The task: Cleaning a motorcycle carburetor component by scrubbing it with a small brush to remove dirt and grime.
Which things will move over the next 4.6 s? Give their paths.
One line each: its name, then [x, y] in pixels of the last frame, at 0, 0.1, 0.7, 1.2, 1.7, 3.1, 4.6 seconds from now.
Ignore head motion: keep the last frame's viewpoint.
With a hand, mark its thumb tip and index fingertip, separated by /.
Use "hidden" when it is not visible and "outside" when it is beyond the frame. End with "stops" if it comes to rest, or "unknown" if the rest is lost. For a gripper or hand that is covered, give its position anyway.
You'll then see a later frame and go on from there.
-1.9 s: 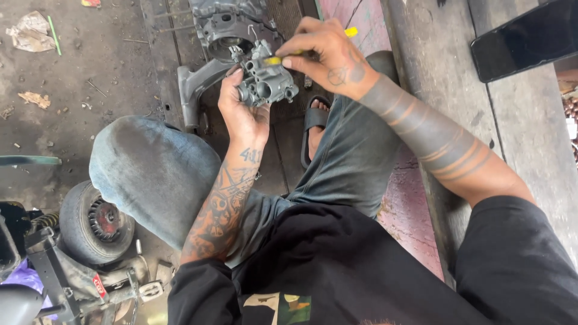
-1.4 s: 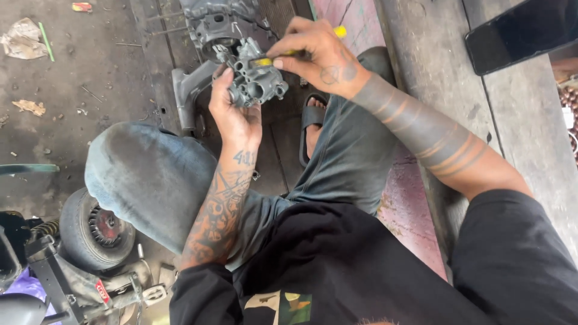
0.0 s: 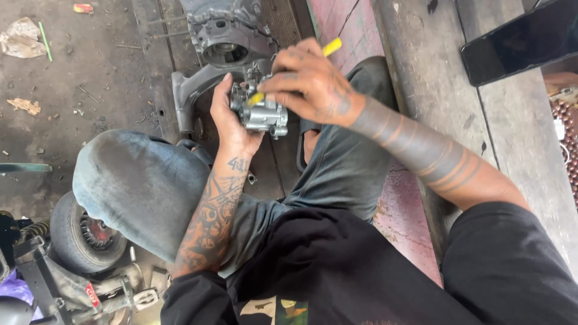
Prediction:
gray metal carburetor: [260, 107] [261, 98] [257, 105] [263, 108] [259, 107] [263, 104] [257, 96]
small yellow-handled brush: [294, 72] [306, 49] [299, 69] [297, 75] [291, 91] [301, 67] [293, 91]
left hand: [228, 76]/[251, 79] [232, 77]/[257, 79] [234, 76]/[251, 77] [243, 77]/[261, 80] [239, 77]/[257, 79] [235, 81]/[251, 79] [235, 84]/[244, 78]
right hand: [270, 92]/[260, 82] [273, 82]/[266, 71] [272, 88]/[269, 78] [271, 93]/[269, 87] [265, 107]/[259, 101] [275, 86]/[270, 74] [268, 90]/[264, 86]

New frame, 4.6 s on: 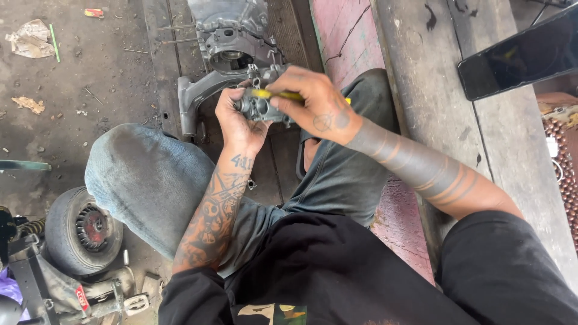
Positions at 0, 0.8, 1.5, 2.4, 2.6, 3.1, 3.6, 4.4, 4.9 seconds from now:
small yellow-handled brush: [297, 97] [297, 96] [302, 93] [303, 92] [310, 83] [313, 64] [310, 62] [297, 84] [303, 77]
left hand: [241, 89]/[250, 84] [247, 91]/[256, 87] [240, 91]/[249, 88] [240, 90]/[256, 87] [238, 91]/[255, 87] [247, 91]/[258, 92] [246, 86]/[266, 87] stops
right hand: [273, 95]/[269, 91] [271, 97]/[270, 99] [276, 95]/[274, 90] [276, 95]/[274, 91] [278, 90]/[276, 85] [278, 87]/[271, 80] [273, 92]/[268, 86] [274, 117]/[268, 106] [276, 100]/[271, 92]

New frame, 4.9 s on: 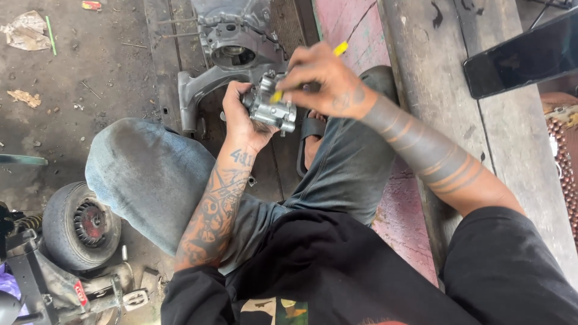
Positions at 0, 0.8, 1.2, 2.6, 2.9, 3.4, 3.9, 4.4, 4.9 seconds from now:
small yellow-handled brush: [308, 73] [303, 83] [313, 71] [304, 80] [306, 73] [304, 81] [298, 95] stops
left hand: [249, 84]/[269, 86] [250, 85]/[266, 90] [250, 83]/[265, 88] [250, 85]/[262, 90] [250, 84]/[264, 86] [247, 85]/[260, 87] [243, 86]/[257, 85] [240, 86]/[254, 84] [240, 86]/[253, 90]
right hand: [280, 96]/[275, 88] [276, 116]/[271, 104] [282, 95]/[284, 87] [281, 100]/[275, 92] [282, 94]/[277, 86] [279, 97]/[274, 88] [277, 95]/[276, 84] [276, 92]/[276, 88] [277, 96]/[278, 93]

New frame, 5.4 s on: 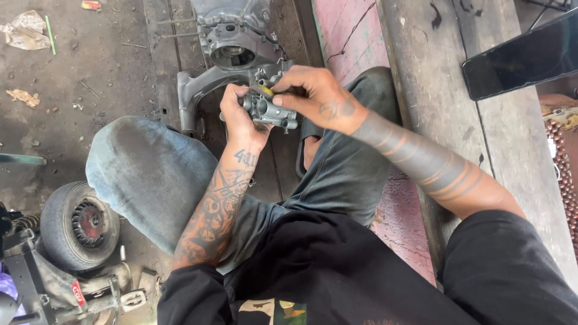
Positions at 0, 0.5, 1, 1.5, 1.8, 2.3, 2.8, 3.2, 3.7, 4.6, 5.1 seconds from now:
gray metal carburetor: [267, 103] [260, 100] [268, 103] [272, 96] [270, 98] [272, 99] [269, 101] [272, 105] [264, 95] [268, 92] [269, 86]
small yellow-handled brush: [294, 98] [294, 105] [302, 91] [314, 84] [314, 91] [307, 91] [310, 73] [320, 58] [318, 59] [312, 84] [312, 79]
left hand: [247, 88]/[255, 90] [240, 86]/[251, 89] [245, 86]/[259, 85] [244, 84]/[261, 81] [246, 81]/[261, 81] [248, 79]/[265, 78] [251, 81]/[272, 84] [252, 79]/[266, 83] [239, 74]/[256, 76] [236, 75]/[254, 72] [238, 67]/[257, 65]
right hand: [272, 93]/[276, 94] [268, 106]/[269, 107] [278, 97]/[276, 90] [279, 91]/[277, 80] [282, 91]/[279, 81] [285, 91]/[278, 80] [288, 95]/[278, 82] [289, 89]/[282, 80] [284, 92]/[282, 78] [276, 90]/[276, 76] [280, 84]/[280, 70]

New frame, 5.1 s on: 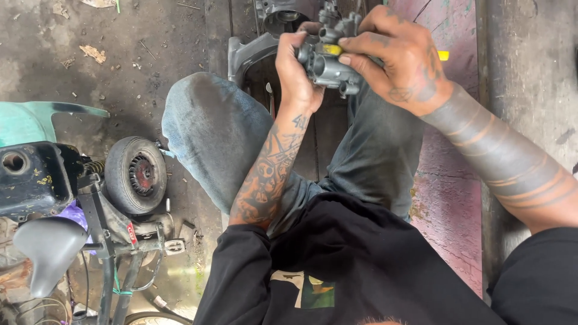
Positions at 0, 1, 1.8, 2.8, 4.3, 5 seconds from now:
gray metal carburetor: [329, 57] [311, 43] [305, 49] [298, 36] [292, 36] [296, 32]
small yellow-handled brush: [382, 52] [410, 20] [406, 12] [377, 43] [379, 44] [383, 29]
left hand: [298, 33]/[319, 32] [275, 29]/[296, 15] [278, 30]/[299, 23] [261, 32]/[275, 13] [259, 32]/[283, 18] [257, 34]/[268, 11]
right hand: [344, 56]/[346, 39] [369, 31]/[370, 17] [356, 33]/[358, 13] [342, 59]/[341, 43] [347, 54]/[345, 39] [347, 51]/[362, 41]

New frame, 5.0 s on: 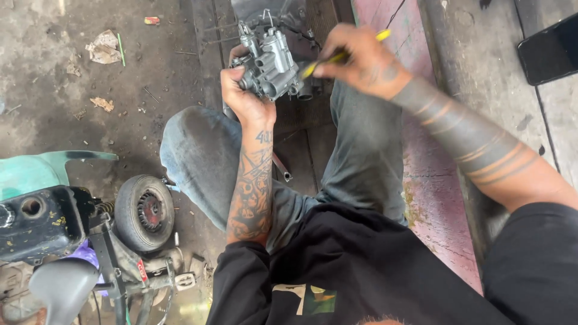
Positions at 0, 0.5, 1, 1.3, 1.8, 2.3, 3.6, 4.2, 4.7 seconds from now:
gray metal carburetor: [271, 65] [269, 74] [284, 72] [296, 73] [290, 64] [294, 80] [302, 80] [300, 79] [300, 85]
small yellow-handled brush: [344, 54] [334, 73] [322, 75] [331, 69] [341, 61] [359, 39] [365, 45] [368, 44] [366, 53]
left hand: [237, 70]/[246, 51] [239, 74]/[254, 50] [255, 69]/[266, 57] [262, 61]/[280, 64] [266, 56]/[295, 47] [269, 57]/[309, 55] [282, 58]/[319, 63] [280, 60]/[313, 60] [278, 61]/[314, 64]
right hand: [316, 75]/[328, 66] [311, 83]/[322, 76] [298, 95]/[303, 65] [306, 85]/[319, 71] [326, 66]/[316, 59] [325, 59]/[329, 52] [328, 46]/[337, 45] [327, 50]/[339, 48] [327, 48]/[340, 48]

